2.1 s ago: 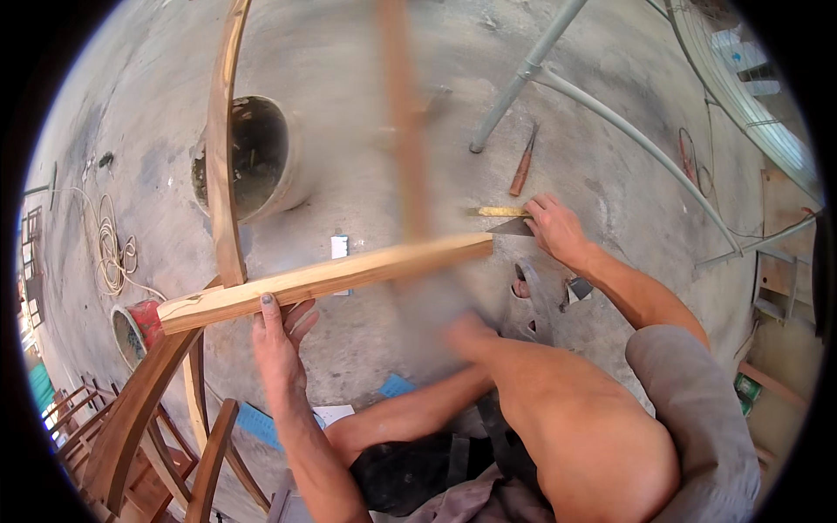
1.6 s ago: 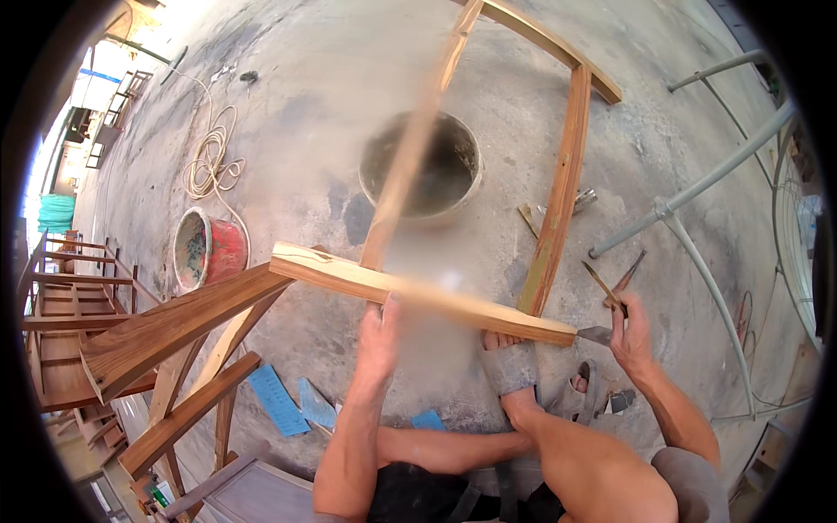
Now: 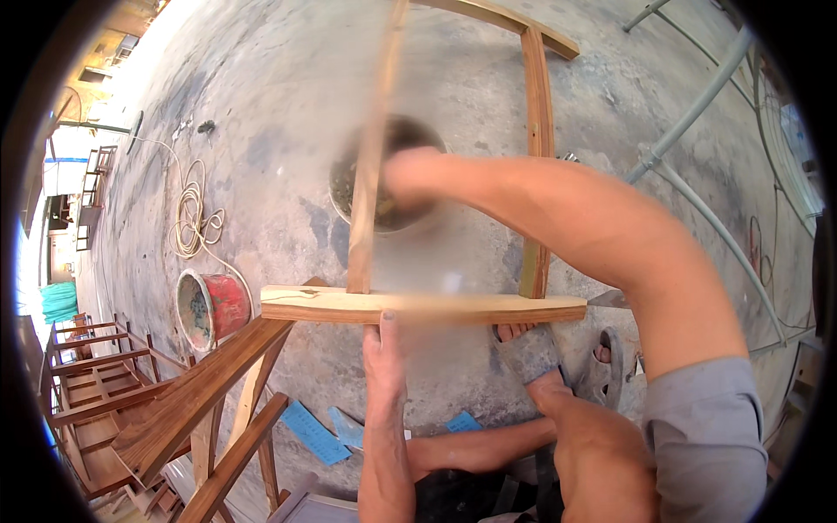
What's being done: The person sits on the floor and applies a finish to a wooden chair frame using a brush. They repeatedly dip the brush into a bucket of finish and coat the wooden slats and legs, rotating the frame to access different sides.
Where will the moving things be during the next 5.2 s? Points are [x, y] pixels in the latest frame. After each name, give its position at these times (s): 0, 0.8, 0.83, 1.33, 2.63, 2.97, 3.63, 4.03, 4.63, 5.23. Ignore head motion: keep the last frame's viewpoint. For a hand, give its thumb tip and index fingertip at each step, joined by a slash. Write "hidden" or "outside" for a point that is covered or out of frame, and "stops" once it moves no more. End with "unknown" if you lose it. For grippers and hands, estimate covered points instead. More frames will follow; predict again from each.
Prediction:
narrow yellow-handled brush: hidden [450, 180] [459, 181] [564, 264] [548, 259] [549, 255] [555, 255] [546, 245] [553, 264] [546, 242]
right hand: [412, 200]/[405, 193] [495, 186]/[472, 183] [503, 190]/[480, 186] [587, 291]/[578, 262] [577, 286]/[554, 258] [575, 282]/[557, 256] [575, 281]/[564, 254] [573, 263]/[554, 246] [573, 283]/[557, 264] [570, 264]/[554, 246]

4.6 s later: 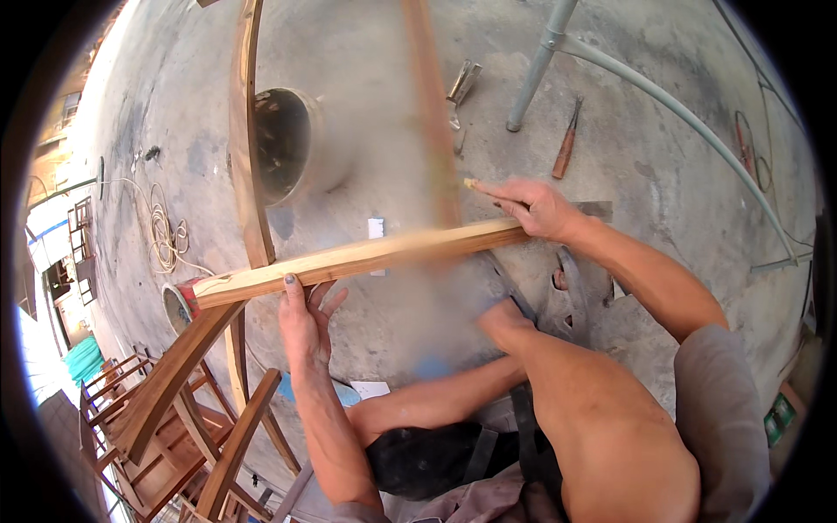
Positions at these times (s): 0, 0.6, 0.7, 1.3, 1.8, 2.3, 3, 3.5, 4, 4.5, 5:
narrow yellow-handled brush: [477, 186] [466, 163] [468, 175] [466, 164] [465, 190] [477, 205] [483, 201] [477, 209] [482, 211] [487, 215] [484, 225]
right hand: [503, 202]/[472, 185] [497, 181]/[468, 166] [496, 189]/[467, 174] [494, 185]/[464, 167] [496, 195]/[465, 180] [509, 209]/[475, 203] [510, 211]/[481, 201] [511, 205]/[474, 205] [517, 215]/[479, 215] [523, 215]/[482, 219] [519, 219]/[481, 222]

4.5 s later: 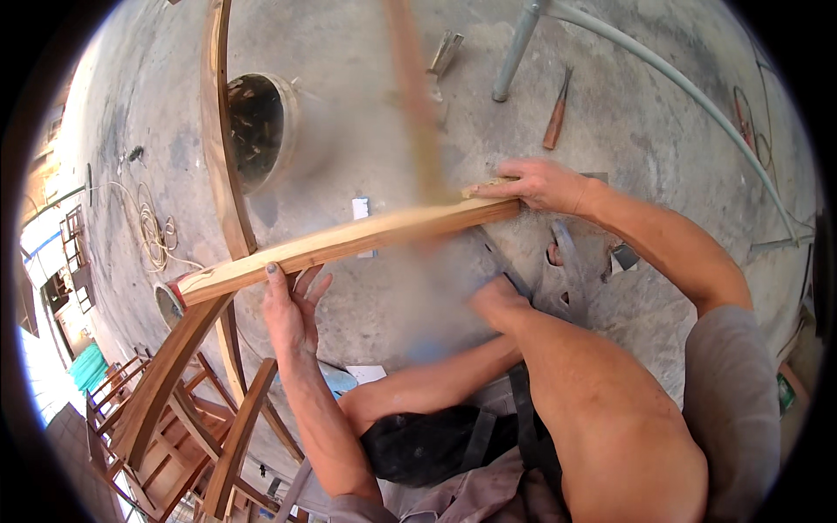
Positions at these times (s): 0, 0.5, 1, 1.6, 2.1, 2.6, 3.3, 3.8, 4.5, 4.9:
narrow yellow-handled brush: [476, 191] [472, 201] [475, 196] [469, 192] [475, 197] [451, 121] [460, 166] [462, 191] [437, 190] [470, 141]
right hand: [514, 190]/[470, 196] [510, 195]/[469, 199] [514, 193]/[474, 192] [510, 191]/[467, 196] [519, 189]/[473, 201] [489, 138]/[450, 122] [501, 170]/[461, 165] [507, 186]/[462, 186] [473, 168]/[441, 171] [509, 157]/[478, 131]

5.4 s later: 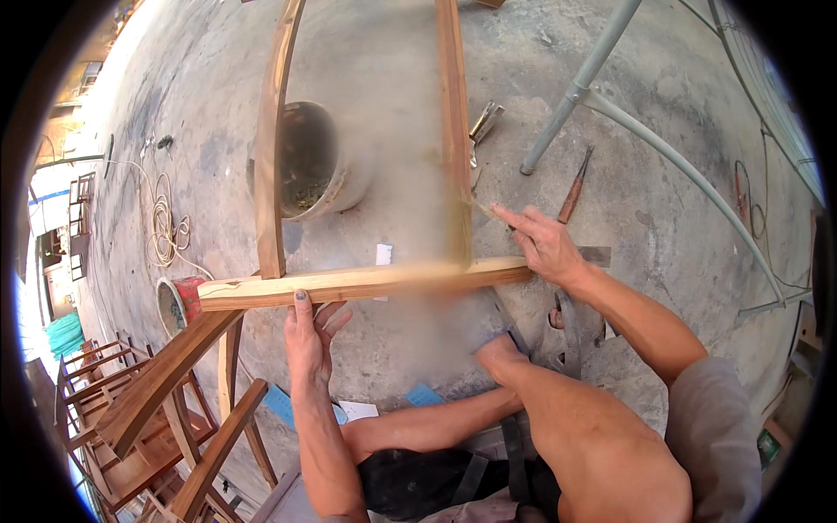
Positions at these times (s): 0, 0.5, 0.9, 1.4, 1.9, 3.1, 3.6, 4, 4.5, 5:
narrow yellow-handled brush: [492, 213] [488, 222] [491, 237] [497, 180] [355, 11] [322, 28] [326, 22] [320, 21] [320, 25] [310, 32]
left hand: [297, 291]/[315, 285] [299, 291]/[316, 286] [300, 293]/[317, 288] [300, 289]/[322, 286] [311, 290]/[325, 282] [321, 300]/[327, 287] [320, 302]/[325, 288] stops
right hand: [521, 233]/[497, 207] [521, 239]/[494, 219] [528, 239]/[497, 226] [525, 202]/[497, 175] [378, 26]/[360, 8] [347, 39]/[325, 27] [352, 30]/[321, 19] [354, 28]/[320, 21] [353, 30]/[322, 23] [345, 30]/[312, 28]

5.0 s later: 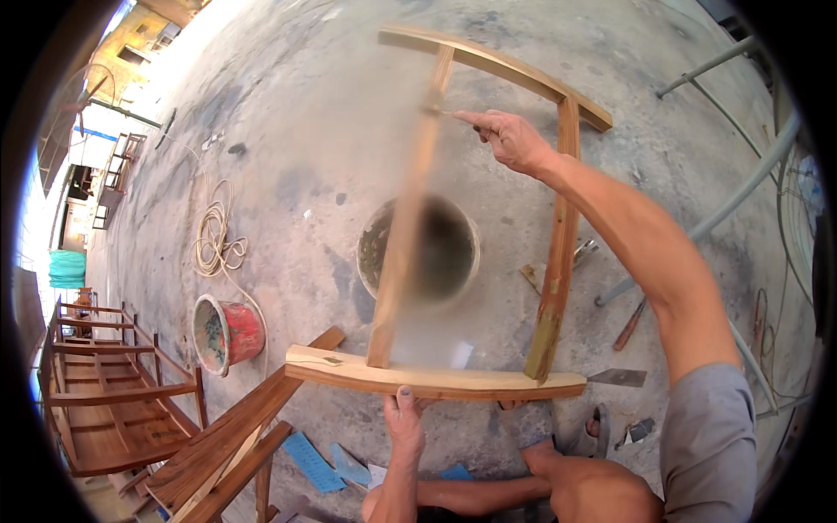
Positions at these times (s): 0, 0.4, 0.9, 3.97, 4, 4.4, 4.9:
wooden chair frame: [437, 383] [442, 384] [439, 379] [552, 299] [549, 302] [367, 390] [325, 467]
narrow yellow-handled brush: [452, 114] [439, 143] [620, 303] [599, 349] [605, 350] [603, 380] [582, 385]
left hand: [399, 388]/[401, 374] [399, 387]/[401, 371] [398, 380]/[406, 366] [650, 5]/[380, 21] [620, 20]/[370, 36] [358, 377]/[313, 320] [327, 479]/[301, 436]
right hand: [487, 126]/[455, 110] [473, 160]/[446, 142] [609, 327]/[603, 317] [591, 376]/[577, 353] [595, 378]/[581, 355] [598, 397]/[583, 378] [581, 407]/[572, 391]

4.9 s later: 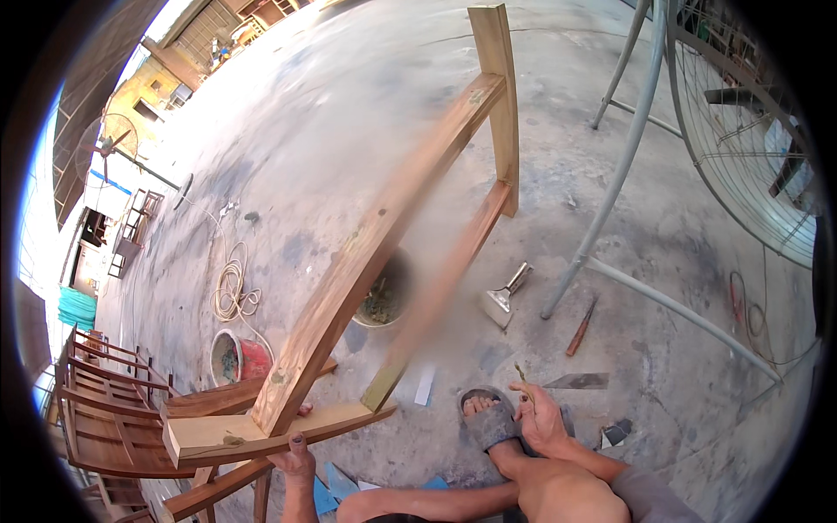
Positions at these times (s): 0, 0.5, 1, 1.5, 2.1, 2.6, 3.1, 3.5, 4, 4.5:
wooden chair frame: [301, 429] [316, 453] [310, 425] [315, 440] [362, 464] [369, 468] [361, 476] [359, 480] [353, 475] [351, 470]
narrow yellow-handled brush: [523, 379] [515, 385] [567, 348] [567, 330] [401, 428] [404, 474] [390, 493] [382, 491] [368, 491] [376, 478]
left hand: [299, 432]/[287, 407] [335, 453]/[310, 438] [342, 433]/[325, 418] [343, 439]/[330, 426] [372, 457]/[349, 451] [375, 466]/[363, 457] [384, 467]/[357, 457] [386, 471]/[359, 462] [370, 460]/[351, 458] [369, 458]/[350, 454]
right hand: [524, 397]/[517, 387] [525, 400]/[518, 388] [566, 371]/[556, 358] [577, 368]/[558, 347] [460, 443]/[397, 421] [441, 507]/[405, 481] [409, 519]/[380, 496] [417, 517]/[369, 494] [401, 516]/[359, 490] [399, 513]/[369, 480]

